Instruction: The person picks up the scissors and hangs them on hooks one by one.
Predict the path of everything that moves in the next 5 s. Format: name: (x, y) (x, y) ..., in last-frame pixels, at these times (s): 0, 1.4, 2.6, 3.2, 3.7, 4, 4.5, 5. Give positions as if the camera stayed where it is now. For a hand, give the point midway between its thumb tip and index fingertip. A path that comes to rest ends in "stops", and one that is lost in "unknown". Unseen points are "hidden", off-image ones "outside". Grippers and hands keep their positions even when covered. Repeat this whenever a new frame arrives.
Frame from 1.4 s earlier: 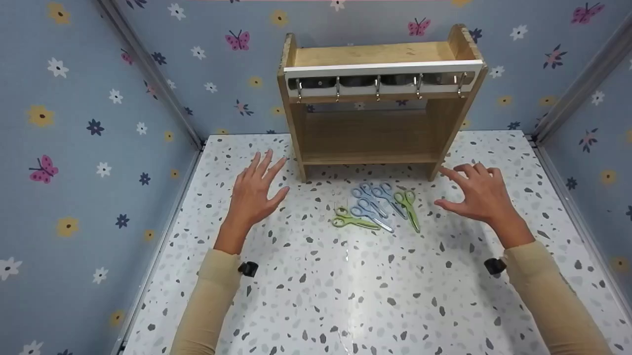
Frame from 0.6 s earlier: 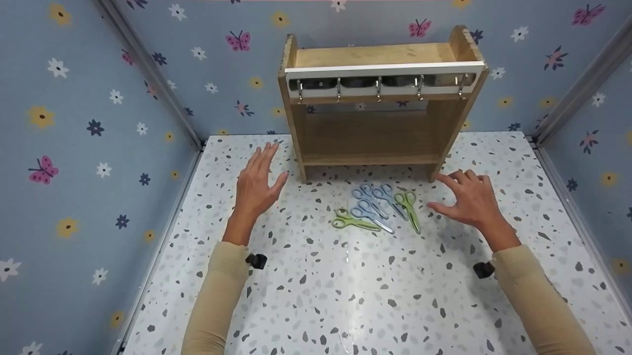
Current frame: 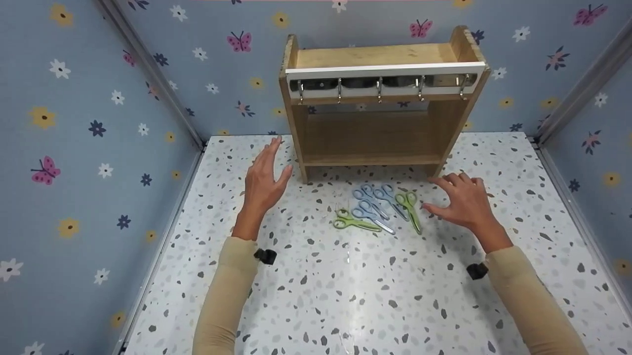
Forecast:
left hand: (279, 148) (283, 136) (287, 131) stops
right hand: (419, 188) (411, 194) (406, 203) (406, 207) (406, 209) stops

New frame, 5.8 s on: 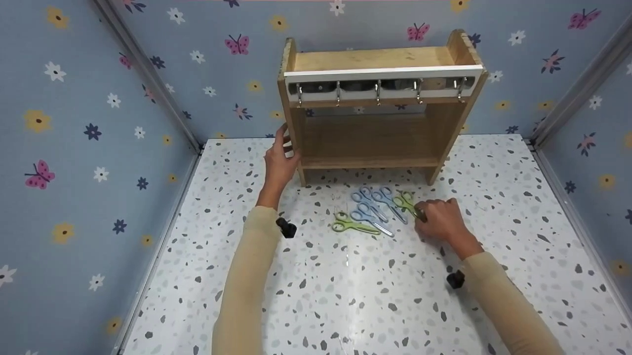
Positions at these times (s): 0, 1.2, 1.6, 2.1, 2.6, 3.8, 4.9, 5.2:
green scissors: (411, 208) (411, 208) (411, 209) (411, 209) (411, 208) (410, 192) (415, 177) (416, 172)
right hand: (411, 212) (413, 211) (414, 211) (414, 211) (413, 211) (411, 196) (417, 183) (419, 179)

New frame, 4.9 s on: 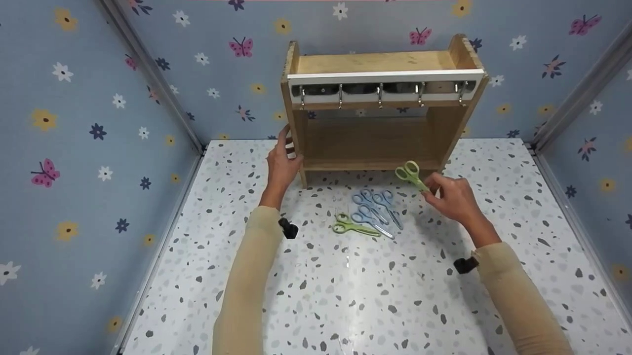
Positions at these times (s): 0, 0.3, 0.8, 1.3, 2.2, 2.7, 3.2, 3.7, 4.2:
green scissors: (416, 179) (417, 175) (420, 167) (425, 158) (436, 138) (442, 131) (452, 122) stops
right hand: (418, 186) (420, 182) (423, 174) (428, 165) (437, 149) (442, 140) (452, 134) stops

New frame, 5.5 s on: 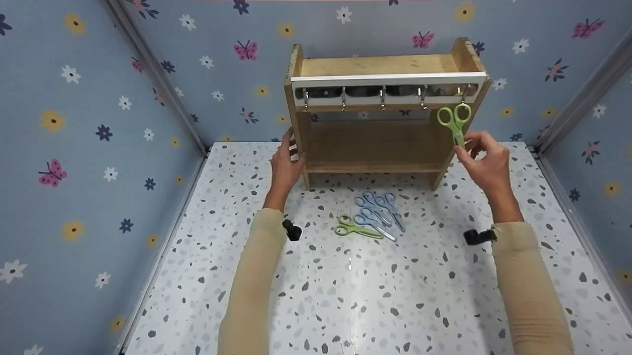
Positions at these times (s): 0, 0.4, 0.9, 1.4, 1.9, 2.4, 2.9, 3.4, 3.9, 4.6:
right hand: (452, 139) (451, 142) (448, 141) (448, 141) (447, 147) (445, 153) (444, 158) (440, 163) (433, 169) (423, 173)

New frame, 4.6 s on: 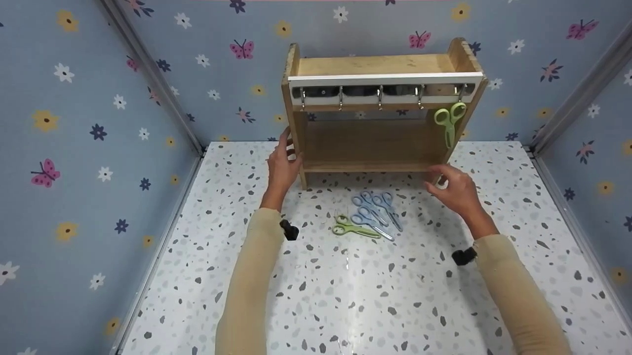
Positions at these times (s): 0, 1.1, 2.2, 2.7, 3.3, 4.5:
right hand: (420, 173) (404, 181) (389, 196) (387, 203) (386, 208) (389, 207)

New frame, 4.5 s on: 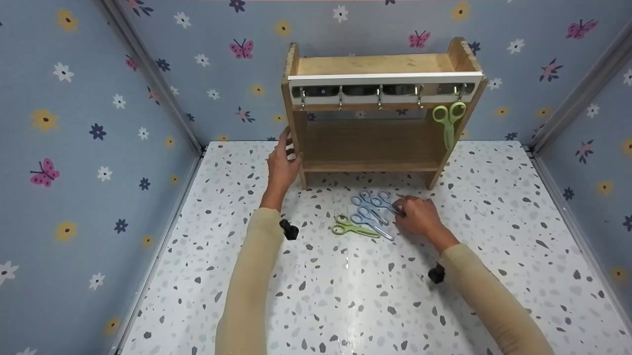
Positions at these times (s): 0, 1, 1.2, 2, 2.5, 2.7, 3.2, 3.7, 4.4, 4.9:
light blue scissors: (389, 206) (389, 205) (390, 205) (389, 206) (389, 206) (389, 205) (389, 200) (389, 194) (390, 187) (392, 182)
right hand: (388, 207) (390, 205) (390, 205) (389, 205) (389, 204) (389, 204) (390, 200) (392, 195) (392, 189) (394, 184)

